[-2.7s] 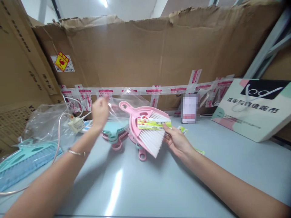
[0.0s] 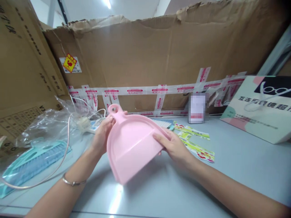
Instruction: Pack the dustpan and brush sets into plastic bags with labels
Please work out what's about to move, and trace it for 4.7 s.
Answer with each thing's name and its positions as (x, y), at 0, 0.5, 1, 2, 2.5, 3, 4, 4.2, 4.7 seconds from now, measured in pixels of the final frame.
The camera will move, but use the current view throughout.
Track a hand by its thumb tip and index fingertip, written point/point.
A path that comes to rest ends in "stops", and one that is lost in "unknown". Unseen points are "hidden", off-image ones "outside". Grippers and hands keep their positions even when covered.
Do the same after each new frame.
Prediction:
pink dustpan: (133, 144) (137, 138) (140, 142) (146, 146) (149, 146) (149, 146) (151, 149) (155, 154) (153, 155)
pink brush with white bristles: hidden (157, 127) (154, 123) (148, 141) (149, 142) (149, 142) (149, 143) (153, 147) (152, 148)
left hand: (116, 119)/(123, 113) (126, 127)/(128, 122) (129, 129)/(133, 123) (134, 129)/(139, 125) (143, 138)/(144, 126) (140, 134)/(142, 127) (142, 137)/(143, 128) (146, 140)/(146, 131) (145, 140)/(146, 132)
right hand: (150, 135)/(150, 135) (163, 129)/(159, 125) (159, 130)/(156, 130) (162, 132)/(160, 136) (164, 132)/(160, 132) (160, 132)/(161, 128) (155, 133)/(152, 131) (149, 126)/(149, 130) (149, 129)/(150, 131)

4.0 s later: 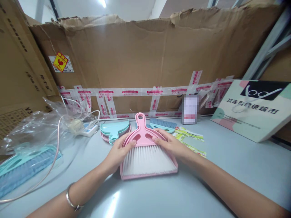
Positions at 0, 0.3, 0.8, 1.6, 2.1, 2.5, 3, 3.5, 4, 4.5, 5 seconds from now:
pink dustpan: (146, 153) (150, 157) (148, 158) (149, 164) (149, 161) (146, 160) (146, 156) (139, 146) (139, 145) (135, 140) (143, 142)
pink brush with white bristles: (145, 146) (148, 151) (147, 151) (146, 156) (147, 155) (145, 154) (144, 150) (139, 140) (139, 140) (135, 134) (141, 134)
yellow-green paper label: (190, 134) (190, 134) (190, 134) (190, 134) (188, 133) (189, 132) (204, 111) (151, 154) (150, 150) (147, 139) (153, 144)
left hand: (138, 140)/(138, 131) (141, 143)/(142, 134) (140, 143)/(141, 134) (140, 147)/(136, 133) (141, 148)/(138, 134) (140, 145)/(137, 133) (139, 143)/(136, 133) (134, 134)/(134, 130) (141, 145)/(132, 130) (136, 140)/(125, 125) (125, 130)/(121, 120)
right hand: (151, 136)/(147, 134) (144, 129)/(145, 133) (145, 131)/(146, 133) (156, 150)/(145, 139) (175, 127)/(173, 132) (191, 138)/(196, 133) (204, 110)/(205, 111) (155, 136)/(162, 138) (157, 133)/(165, 135) (167, 130)/(175, 131) (155, 140)/(153, 137)

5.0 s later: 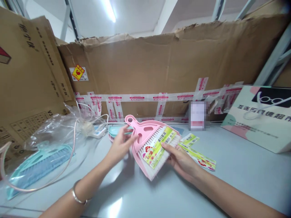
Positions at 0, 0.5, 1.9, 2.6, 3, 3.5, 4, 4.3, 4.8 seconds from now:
pink dustpan: (150, 144) (150, 142) (156, 135) (150, 135) (154, 141) (152, 137) (153, 128) (152, 127) (151, 125)
pink brush with white bristles: (148, 137) (149, 136) (155, 131) (150, 130) (153, 135) (152, 133) (153, 124) (152, 124) (150, 123)
yellow-green paper label: (159, 146) (162, 145) (166, 142) (156, 143) (155, 146) (153, 139) (158, 132) (157, 134) (153, 138)
clear plastic bag: (61, 126) (60, 122) (152, 127) (152, 130) (154, 135) (154, 136) (155, 132) (154, 130) (151, 128)
left hand: (133, 132)/(129, 124) (88, 117)/(88, 122) (137, 129)/(139, 127) (142, 137)/(142, 135) (142, 137)/(144, 138) (143, 148)/(146, 132) (140, 157)/(140, 125) (143, 139)/(143, 136) (138, 136)/(139, 132)
right hand: (161, 143)/(159, 141) (164, 142)/(161, 138) (169, 140)/(166, 134) (171, 135)/(173, 139) (166, 141)/(163, 138) (167, 146)/(161, 136) (168, 137)/(168, 138) (168, 138)/(164, 137) (170, 137)/(176, 125)

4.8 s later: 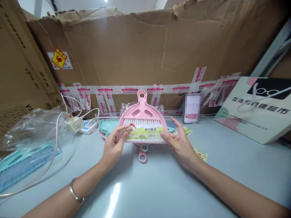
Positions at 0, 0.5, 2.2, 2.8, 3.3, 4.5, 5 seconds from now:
pink dustpan: (143, 120) (145, 124) (257, 152) (255, 153) (254, 155) stops
pink brush with white bristles: (143, 118) (145, 122) (256, 149) (255, 150) stops
yellow-green paper label: (145, 133) (145, 138) (265, 163) (267, 166) (272, 170) stops
clear plastic bag: (143, 124) (145, 127) (260, 155) (259, 158) (259, 160) stops
teal dustpan: (110, 125) (110, 125) (114, 125) (112, 123) (139, 142) (138, 135) (143, 139)
teal brush with blue bristles: (170, 127) (170, 127) (170, 127) (170, 127) (170, 127) hidden (180, 106)
left hand: (128, 133)/(129, 128) (129, 136)/(126, 127) (113, 129)/(113, 128) (94, 128)/(98, 130) (93, 124)/(101, 128) (129, 132)/(129, 131) (131, 135)/(133, 131)
right hand: (163, 132)/(169, 119) (161, 135)/(162, 131) unknown

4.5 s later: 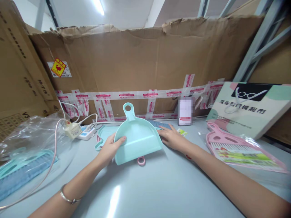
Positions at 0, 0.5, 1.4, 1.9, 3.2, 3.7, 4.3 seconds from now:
teal dustpan: (136, 138) (141, 141) (149, 153) (150, 156) (154, 161) (149, 155) (141, 145)
teal brush with blue bristles: hidden (174, 110) (148, 149) (149, 150) (153, 155) (148, 150) (139, 139)
left hand: (128, 135)/(127, 134) (130, 138)/(131, 134) (143, 145)/(144, 142) (144, 147)/(143, 141) (144, 149)/(146, 149) (139, 143)/(140, 143) (131, 136)/(131, 138)

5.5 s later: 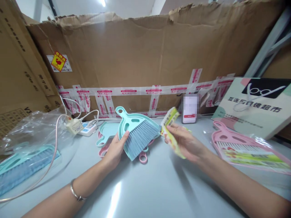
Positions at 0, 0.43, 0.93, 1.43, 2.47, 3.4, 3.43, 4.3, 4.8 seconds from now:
teal dustpan: (137, 133) (139, 133) (140, 133) (142, 133) (155, 128) (154, 136) (152, 140) (151, 136) (145, 136)
teal brush with blue bristles: (135, 128) (139, 128) (140, 129) (141, 128) (153, 122) (153, 130) (151, 134) (149, 131) (143, 130)
yellow-green paper label: (172, 132) (148, 139) (148, 138) (149, 138) (165, 131) (165, 139) (164, 143) (163, 141) (149, 140)
clear plastic bag: (35, 127) (35, 127) (35, 127) (35, 127) (100, 101) (118, 120) (123, 119) (140, 120) (139, 123)
left hand: (130, 130)/(131, 131) (132, 132)/(132, 130) (139, 139)/(134, 132) (140, 140)/(138, 134) (96, 126)/(99, 130) (109, 120)/(109, 124) (110, 119)/(109, 124) (121, 125)/(111, 108) (142, 141)/(139, 132)
right hand: (165, 127)/(165, 126) (152, 136)/(157, 142) (150, 136)/(156, 142) (152, 138)/(149, 136) (163, 131)/(162, 123) (164, 135)/(161, 130) (162, 138)/(159, 132) (162, 141)/(158, 137) (163, 133)/(162, 136)

